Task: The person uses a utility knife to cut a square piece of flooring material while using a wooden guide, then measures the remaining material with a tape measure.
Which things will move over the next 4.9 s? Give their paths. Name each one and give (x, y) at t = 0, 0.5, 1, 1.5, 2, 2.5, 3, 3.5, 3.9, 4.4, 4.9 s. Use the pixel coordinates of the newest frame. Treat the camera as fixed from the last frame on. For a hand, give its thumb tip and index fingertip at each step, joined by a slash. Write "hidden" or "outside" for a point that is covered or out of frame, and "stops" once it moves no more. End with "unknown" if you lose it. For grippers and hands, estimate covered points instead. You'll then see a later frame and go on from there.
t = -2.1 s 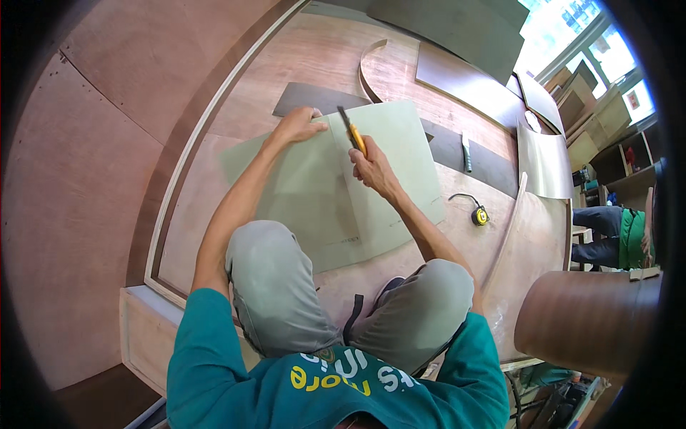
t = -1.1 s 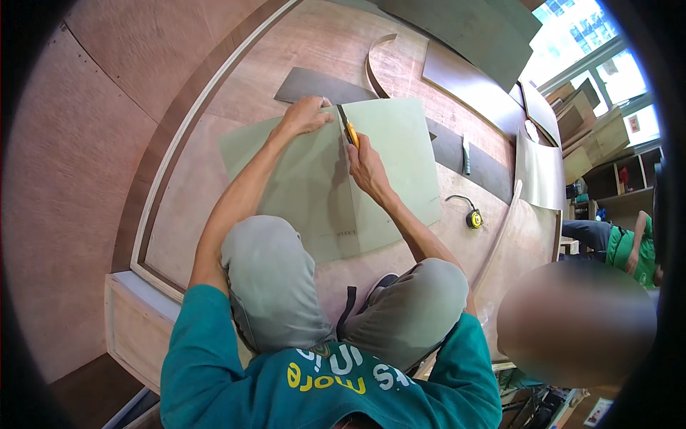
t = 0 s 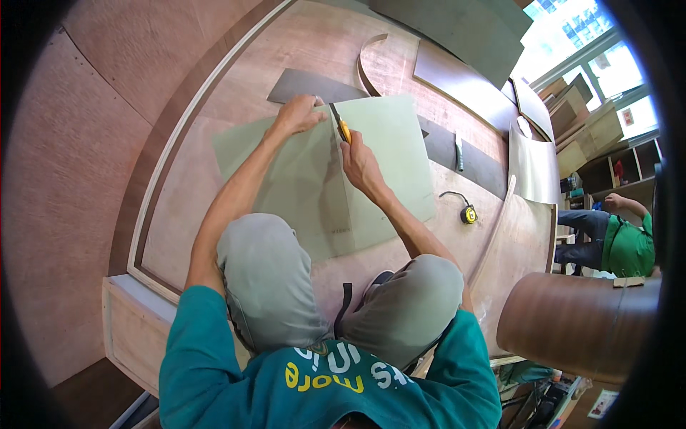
right hand: (345, 142)/(350, 135) (345, 142)/(349, 135) (342, 141)/(350, 136) (337, 138)/(347, 134) (336, 134)/(346, 132) (334, 136)/(343, 134) (334, 135)/(344, 136) (334, 141)/(342, 138) (342, 148)/(351, 147) (334, 143)/(343, 143) (345, 153)/(353, 151)

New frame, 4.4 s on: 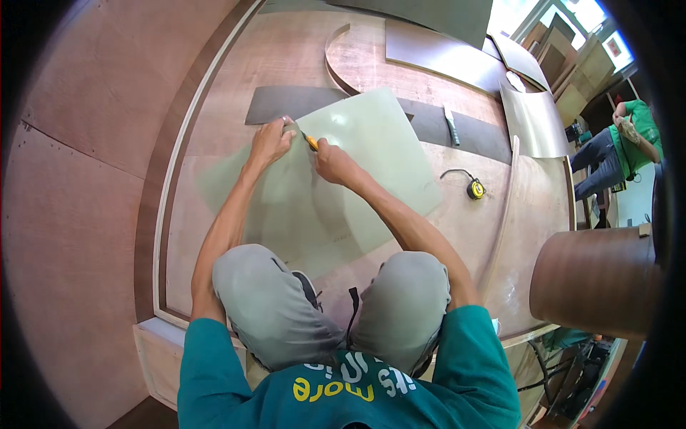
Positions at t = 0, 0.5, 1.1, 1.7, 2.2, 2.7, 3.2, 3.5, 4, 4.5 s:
yellow utility knife: (312, 143) (326, 147) (330, 151) (334, 165) (341, 176) (336, 177) (350, 212) (350, 212) (361, 229) (365, 227)
pale green laminate offcut: (273, 204) (283, 204) (283, 203) (281, 207) (279, 200) (286, 205) (284, 200) (284, 199) (280, 196) (282, 193)
left hand: (296, 133)/(293, 126) (303, 131)/(297, 123) (305, 141)/(298, 124) (313, 147)/(309, 129) (305, 139)/(309, 124) (304, 162)/(310, 151) (310, 172)/(317, 167) (319, 185)/(325, 182) (317, 191)/(322, 191) (316, 192)/(324, 190)
right hand: (317, 154)/(327, 151) (331, 162)/(339, 157) (332, 162)/(341, 157) (333, 171)/(341, 168) (344, 185)/(354, 183) (339, 183)/(347, 182) (352, 220)/(360, 216) (355, 219)/(359, 216) (364, 236)/(371, 233) (364, 237)/(369, 229)

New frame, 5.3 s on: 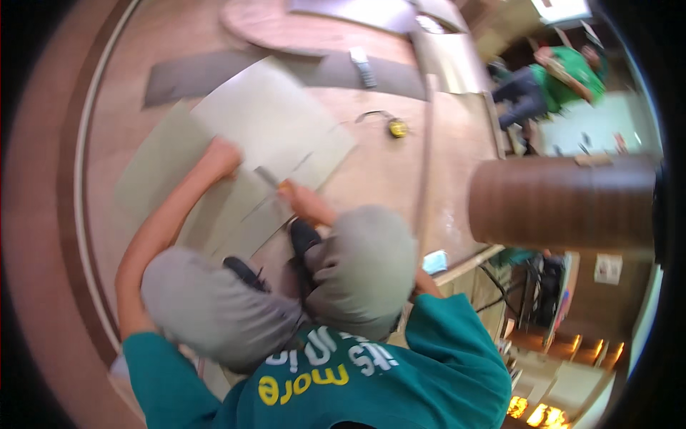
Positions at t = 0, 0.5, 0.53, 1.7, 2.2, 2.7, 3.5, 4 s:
yellow utility knife: (281, 187) (275, 186) (275, 186) (285, 191) (285, 195) (278, 196) (287, 206) (288, 203)
left hand: (230, 178)/(229, 167) (234, 177)/(239, 165) (234, 176)/(240, 165) (240, 180)/(244, 172) (241, 182)/(242, 173) (240, 185)/(238, 177) (248, 196)/(251, 183) (255, 205)/(250, 189)
right hand: (280, 190)/(286, 186) (275, 193)/(281, 186) (275, 193)/(282, 186) (286, 199)/(293, 192) (285, 201)/(291, 194) (279, 202)/(286, 196) (289, 209)/(294, 203) (291, 210)/(298, 203)

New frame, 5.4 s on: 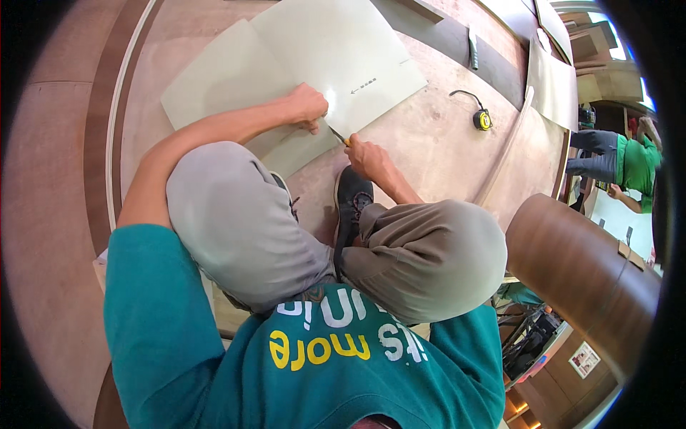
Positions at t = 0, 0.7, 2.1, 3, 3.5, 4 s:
square pale green laminate sheet: (337, 57) (331, 54) (331, 51) (325, 56) (328, 53) (328, 46)
pale green laminate offcut: (236, 94) (233, 94) (237, 94) (239, 98) (238, 100) (210, 125)
left hand: (312, 133)/(308, 117) (309, 131)/(314, 117) (312, 131)/(321, 119) (309, 134)/(313, 121) (312, 134)/(315, 121) (281, 117)/(280, 105)

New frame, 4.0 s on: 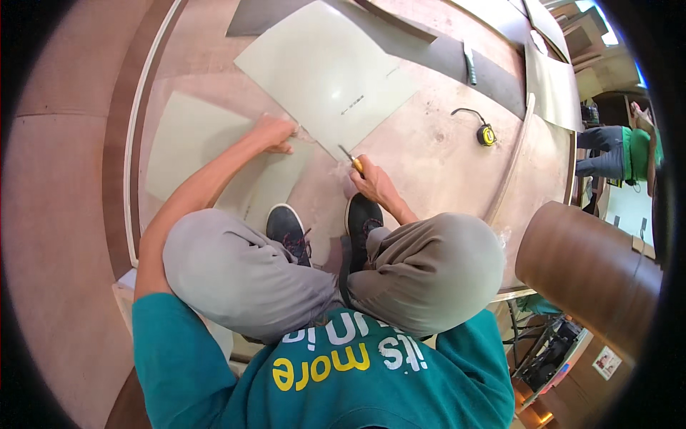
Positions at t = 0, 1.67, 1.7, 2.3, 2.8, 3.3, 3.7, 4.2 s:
yellow utility knife: (357, 165) (424, 125) (426, 128) (470, 125) (451, 201) (489, 224) stops
square pale green laminate sheet: (327, 77) (327, 99) (326, 98) (350, 102) (353, 98) (361, 59) (414, 69) (430, 77)
pale green laminate offcut: (220, 163) (178, 195) stops
left hand: (289, 150)/(287, 138) (262, 58)/(260, 52) (264, 55)/(262, 51) (272, 116)/(272, 115) (272, 113)/(274, 107) (296, 22)/(304, 19) outside (389, 10)/(399, 8)
right hand: (357, 169)/(361, 163) (416, 120)/(416, 123) (418, 122)/(417, 126) (462, 118)/(460, 123) (453, 191)/(460, 185) (437, 33)/outside (430, 20)/(426, 2) (455, 40)/(451, 32)

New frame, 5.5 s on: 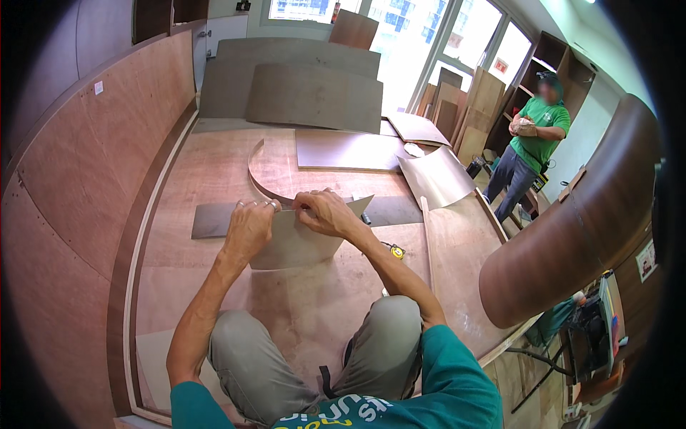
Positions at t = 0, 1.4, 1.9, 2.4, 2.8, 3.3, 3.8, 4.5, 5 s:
square pale green laminate sheet: (298, 237) (299, 236) (303, 237) (307, 282) stops
left hand: (269, 214)/(274, 211) (273, 211)/(276, 206) (244, 192)/(253, 182) (261, 199)/(269, 187) (266, 205)/(274, 194) (268, 210)/(276, 199) (259, 215)/(265, 204) (249, 236)/(251, 227) (341, 232)/(341, 226)
right hand: (303, 213)/(301, 207) (303, 220)/(299, 210) (362, 200)/(361, 198) (353, 261)/(353, 256) (351, 267)/(355, 259) (375, 272)/(370, 265) (397, 257)/(406, 257) (389, 255)/(397, 258) (393, 256)/(386, 251)

